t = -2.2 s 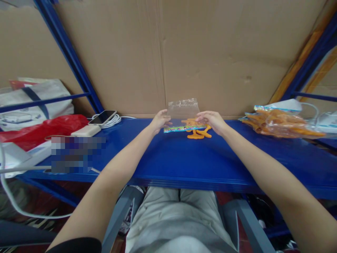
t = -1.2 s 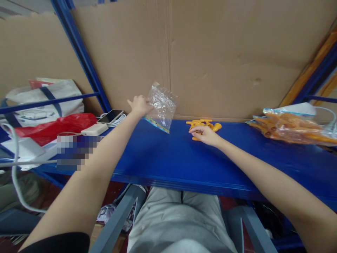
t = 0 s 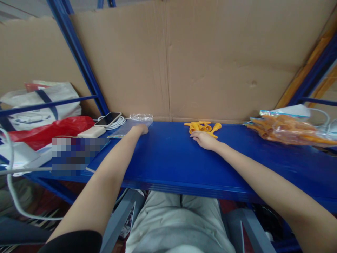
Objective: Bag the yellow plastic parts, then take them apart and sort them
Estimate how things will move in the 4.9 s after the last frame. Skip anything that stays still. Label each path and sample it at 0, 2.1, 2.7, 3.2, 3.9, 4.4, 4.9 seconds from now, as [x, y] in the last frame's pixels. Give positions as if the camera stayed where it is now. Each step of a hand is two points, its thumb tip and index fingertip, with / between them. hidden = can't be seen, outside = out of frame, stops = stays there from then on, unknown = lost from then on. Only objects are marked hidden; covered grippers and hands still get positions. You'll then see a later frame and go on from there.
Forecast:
clear plastic bag with colorful header: [291, 128] [291, 128] [291, 128] [291, 128] [293, 128] [268, 120] [227, 107]
bunch of yellow plastic parts: [203, 129] [211, 127] stops
bunch of yellow plastic parts: [291, 129] [291, 129] [291, 129] [291, 129] [293, 128] [266, 119] [223, 106]
right hand: [193, 137]/[188, 138] [205, 126]/[201, 128] [265, 120]/[260, 116] [275, 122]/[249, 113] [268, 118]/[256, 109] unknown

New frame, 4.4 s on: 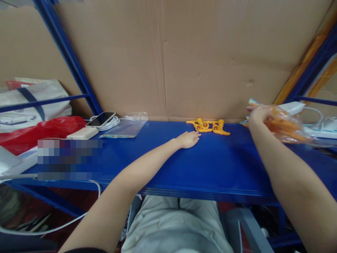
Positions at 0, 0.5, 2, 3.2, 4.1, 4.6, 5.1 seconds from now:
clear plastic bag with colorful header: [262, 118] [225, 106] [201, 118] [196, 118] [196, 118] [196, 113] [194, 117]
bunch of yellow plastic parts: [260, 118] [221, 106] [200, 118] [196, 118] [195, 119] [195, 112] [194, 118]
left hand: [198, 138]/[200, 135] [198, 138]/[200, 135] [185, 119]/[187, 121] [183, 113]/[185, 112] [182, 113]/[184, 117] [185, 115]/[191, 113] [175, 110]/[183, 114]

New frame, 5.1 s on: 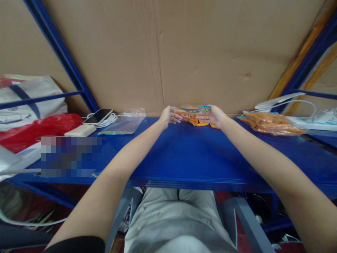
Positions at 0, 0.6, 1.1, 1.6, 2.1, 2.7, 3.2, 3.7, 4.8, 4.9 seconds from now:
clear plastic bag with colorful header: [192, 112] [187, 111] [186, 100] [184, 99] [178, 112] [189, 105] [190, 110] [190, 119] [186, 120] [184, 121]
bunch of yellow plastic parts: [192, 113] [187, 112] [178, 124] stops
left hand: [173, 106]/[180, 110] [179, 110]/[178, 101] [170, 94]/[169, 87] unknown
right hand: [204, 107]/[198, 110] [196, 105]/[195, 106] [198, 85]/[194, 90] [199, 95]/[194, 93] [189, 117]/[194, 121] [199, 106]/[202, 112] [208, 101]/[205, 109] [204, 109]/[205, 109] [195, 117]/[198, 117] [195, 117]/[197, 117]

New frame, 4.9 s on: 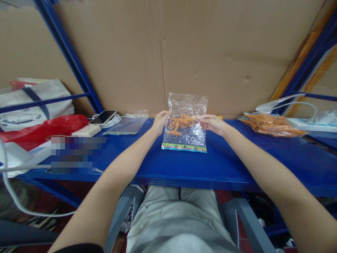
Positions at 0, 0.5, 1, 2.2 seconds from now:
clear plastic bag with colorful header: [186, 122] [188, 121] [185, 123] [200, 109]
left hand: [174, 108]/[169, 116] [171, 107]/[165, 116] [171, 105]/[164, 116] [195, 138]/[199, 120]
right hand: [196, 118]/[199, 118] [202, 112]/[201, 114] [199, 113]/[199, 117] [214, 105]/[212, 106]

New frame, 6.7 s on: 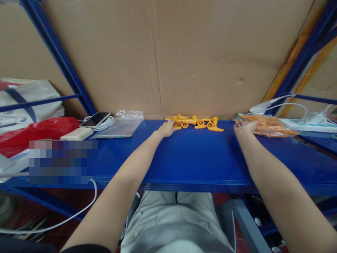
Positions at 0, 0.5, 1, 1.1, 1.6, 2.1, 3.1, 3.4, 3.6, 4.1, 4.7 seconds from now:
clear plastic bag with colorful header: [267, 125] [265, 124] [262, 123] [255, 122] [203, 115] [196, 113] [189, 116] [189, 115] [189, 116] [190, 115] [191, 113]
bunch of yellow plastic parts: [269, 126] [264, 126] [259, 125] [253, 123] [196, 116] [194, 113] [188, 116] stops
left hand: [177, 128]/[175, 123] [177, 128]/[175, 123] [177, 128]/[174, 121] [176, 128]/[173, 120] [180, 127]/[177, 112] [176, 123]/[181, 118] [178, 121]/[183, 116] [182, 120]/[184, 116] [184, 122]/[182, 117] [175, 120]/[176, 117] [179, 114]/[181, 112]

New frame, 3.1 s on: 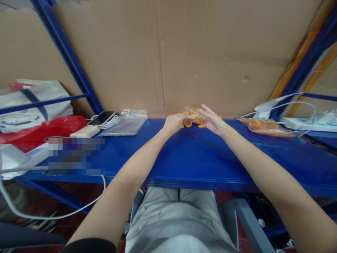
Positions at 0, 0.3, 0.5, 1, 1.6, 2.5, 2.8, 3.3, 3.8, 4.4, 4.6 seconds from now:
clear plastic bag with colorful header: [192, 115] [193, 114] [192, 115] [193, 114] [195, 111] [194, 112] [193, 110] [193, 112] [193, 109] [195, 108] [196, 110]
left hand: [182, 120]/[186, 115] [185, 119]/[188, 115] [187, 121]/[185, 116] [178, 119]/[179, 116] [182, 113]/[185, 111] [181, 112]/[185, 111] [184, 110]/[186, 109] [184, 112]/[185, 112] [186, 112]/[188, 109] stops
right hand: [197, 111]/[197, 105] [196, 116]/[194, 115] [201, 112]/[199, 114] [206, 111]/[200, 109] [204, 105]/[205, 107] [201, 108]/[203, 108] [199, 107]/[201, 109] [197, 113]/[198, 111] [199, 109]/[200, 109] [205, 107]/[201, 106] [203, 107]/[200, 105]

